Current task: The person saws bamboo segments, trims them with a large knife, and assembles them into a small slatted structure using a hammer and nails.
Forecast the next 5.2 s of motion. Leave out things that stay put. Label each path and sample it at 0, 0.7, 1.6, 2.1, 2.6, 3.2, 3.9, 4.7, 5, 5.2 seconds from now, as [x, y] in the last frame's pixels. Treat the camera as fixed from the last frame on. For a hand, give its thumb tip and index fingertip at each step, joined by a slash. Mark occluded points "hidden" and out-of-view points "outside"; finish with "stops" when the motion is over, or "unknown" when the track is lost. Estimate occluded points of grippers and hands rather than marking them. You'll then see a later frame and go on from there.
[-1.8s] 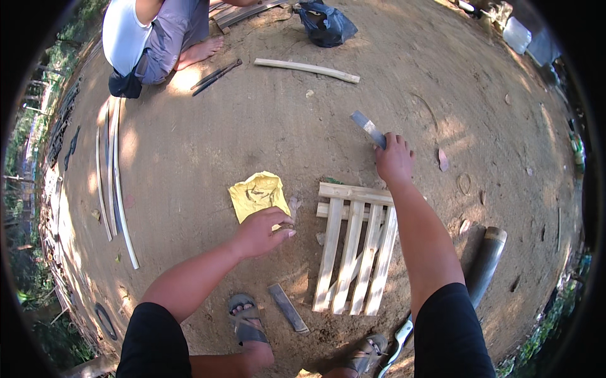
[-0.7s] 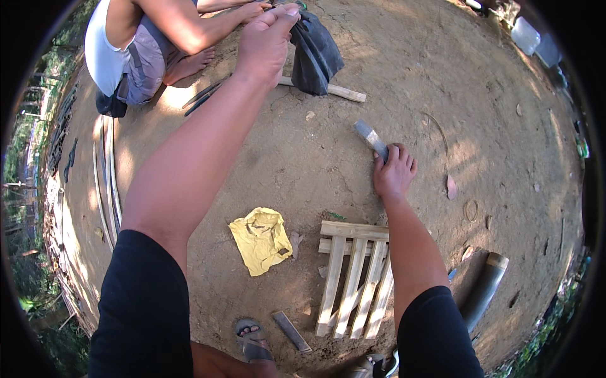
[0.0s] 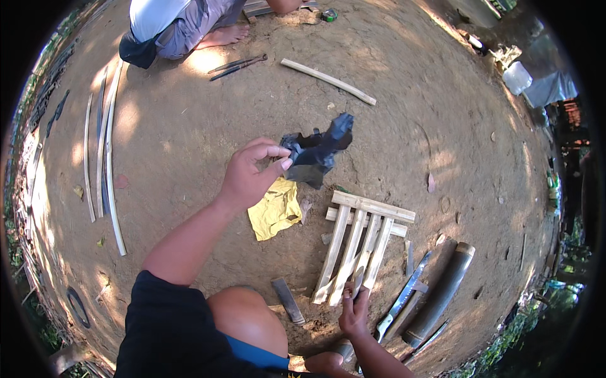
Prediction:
short dark bamboo slat: [358, 281] [357, 140] [351, 196] [368, 216] [376, 248] [378, 250] [377, 265] [396, 255] [433, 297] [411, 323]
black plastic bag of nails: [314, 155] [293, 151] [303, 179] [301, 173] stops
handful of small nails: hidden hidden hidden hidden [291, 158] [303, 203] [298, 296] [266, 298] stops
left hand: [284, 164]/[285, 150] [320, 202]/[327, 180] [290, 155]/[292, 150] [305, 174]/[301, 169] [294, 157]/[292, 157] [300, 197]/[300, 198] [295, 301]/[294, 299] [262, 295]/[260, 292] [248, 283]/[245, 268] [283, 298]/[275, 276]
right hand: [348, 294]/[350, 287] [319, 155]/[343, 144] [332, 201]/[331, 201] [347, 225]/[347, 225] [357, 251]/[356, 251] [361, 252]/[360, 249] [357, 272]/[355, 272] [379, 271]/[378, 269] [423, 315]/[429, 304] [412, 342]/[419, 325]

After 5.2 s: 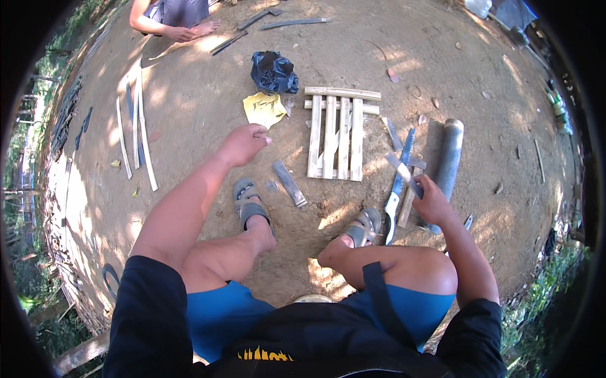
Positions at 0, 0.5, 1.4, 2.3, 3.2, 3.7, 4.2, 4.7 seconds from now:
short dark bamboo slat: [406, 176] [392, 206] [438, 282] [564, 239] [338, 244] [340, 195] [335, 178] [338, 179]
left hand: [268, 140]/[264, 133] [312, 272]/[310, 260] [320, 285]/[319, 270] [360, 277]/[357, 259] [323, 250]/[321, 233] [317, 198]/[314, 186] [314, 184]/[306, 172] [315, 178]/[307, 177]
right hand: [416, 200]/[417, 180] [401, 224]/[404, 208] [428, 299]/[437, 293] [545, 266]/[560, 251] [353, 255]/[348, 240] [364, 204]/[365, 192] [359, 187]/[364, 176] [360, 191]/[368, 178]

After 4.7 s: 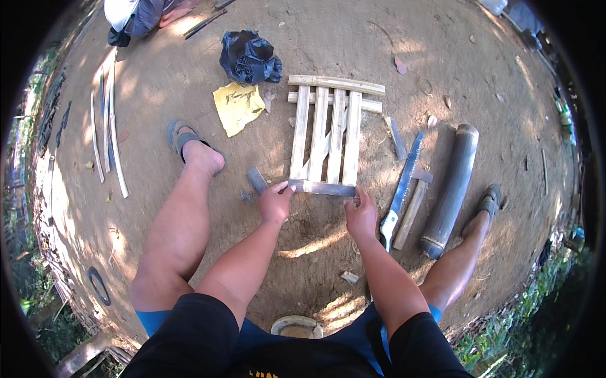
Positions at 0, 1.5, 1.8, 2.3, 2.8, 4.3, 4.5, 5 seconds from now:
short dark bamboo slat: [322, 188] [320, 188] [320, 187] [321, 187] [319, 187] [312, 180] stops
pruning saw with white and black handle: [396, 203] [396, 203] [396, 203] [396, 203] [396, 203] [396, 203] [397, 200] [381, 194]
left hand: [294, 188]/[286, 184] [291, 186]/[286, 183] [291, 186]/[286, 183] [292, 187]/[285, 184] [292, 186]/[286, 183] [284, 177]/[278, 175] [283, 177]/[276, 173] [341, 256]/[339, 240]

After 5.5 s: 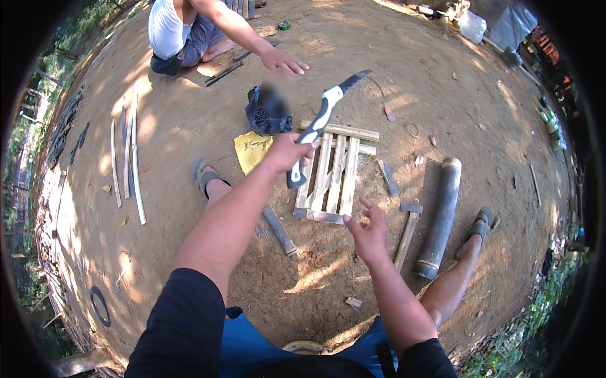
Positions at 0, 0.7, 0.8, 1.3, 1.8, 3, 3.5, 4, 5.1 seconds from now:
pruning saw with white and black handle: [328, 102] [290, 53] [290, 53] hidden hidden hidden hidden hidden hidden
left hand: [315, 148]/[310, 151] [261, 127]/[263, 129] [281, 177]/[278, 177] [300, 221]/[292, 201] [301, 221]/[294, 209] [304, 224]/[291, 207] [325, 249]/[324, 219] stops
right hand: [345, 219]/[362, 202] [348, 265]/[356, 256] [348, 257]/[355, 249] [348, 234]/[352, 214] [347, 230]/[350, 216] [350, 232]/[359, 213] [327, 250]/[336, 223] [335, 246]/[335, 224] [328, 248]/[336, 221]

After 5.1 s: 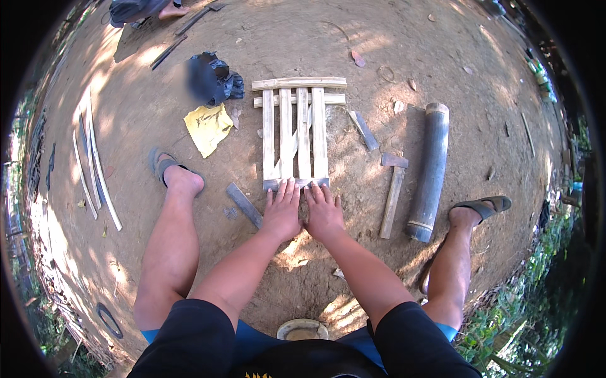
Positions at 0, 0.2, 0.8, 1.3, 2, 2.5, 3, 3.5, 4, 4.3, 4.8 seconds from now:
short dark bamboo slat: [296, 183] [298, 184] [296, 188] [296, 187] [307, 183] [329, 174] stops
pointed bamboo offcut: [363, 130] [363, 130] [361, 128] [320, 204] [297, 252] stops
slatted bamboo panel: [295, 129] [295, 129] [295, 129] [295, 129] [304, 125] [340, 121] stops
left hand: [303, 220]/[295, 185] [282, 192]/[263, 176] [268, 186]/[257, 183] [257, 183]/[251, 180] [280, 184]/[275, 181] [302, 167]/[295, 165] [327, 200]/[324, 170] [320, 198]/[325, 170] [325, 200]/[327, 168] [333, 201]/[333, 167] [234, 224]/[228, 224]
right hand: [305, 219]/[310, 186] [317, 199]/[334, 180] [365, 147]/[374, 136] [339, 215]/[336, 209] [330, 179]/[341, 174] [353, 177]/[364, 174] [329, 204]/[336, 176] [347, 177]/[354, 159] [354, 248]/[353, 230] [385, 205]/[399, 189] [390, 205]/[405, 185]

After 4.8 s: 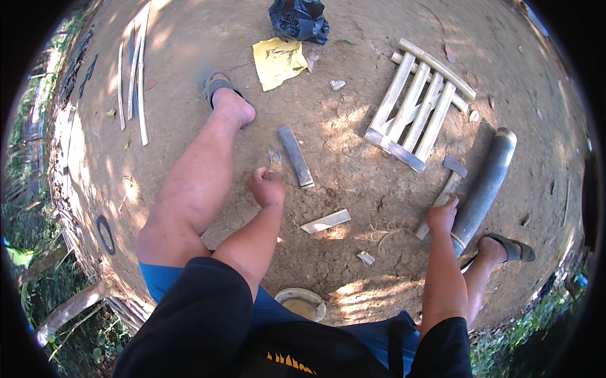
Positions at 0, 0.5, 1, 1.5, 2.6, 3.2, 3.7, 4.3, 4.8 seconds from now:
wooden-handled hammer: [444, 195] [441, 195] [440, 195] [440, 195] [438, 194] [439, 194] [443, 196] [418, 197] [410, 203]
single small nail: hidden hidden [260, 156] [333, 137] [409, 161] [411, 163] stops
left hand: [272, 170]/[265, 168] [270, 162]/[269, 163] [260, 156]/[259, 158] [336, 134]/[332, 126] [410, 161]/[409, 158] [409, 163]/[410, 160] stops
right hand: [433, 207]/[452, 194] [430, 207]/[454, 194] [429, 206]/[450, 195] [425, 206]/[449, 195] [423, 207]/[447, 196] [424, 208]/[447, 197] [428, 208]/[450, 199] [408, 201]/[421, 195] [400, 211]/[412, 200]

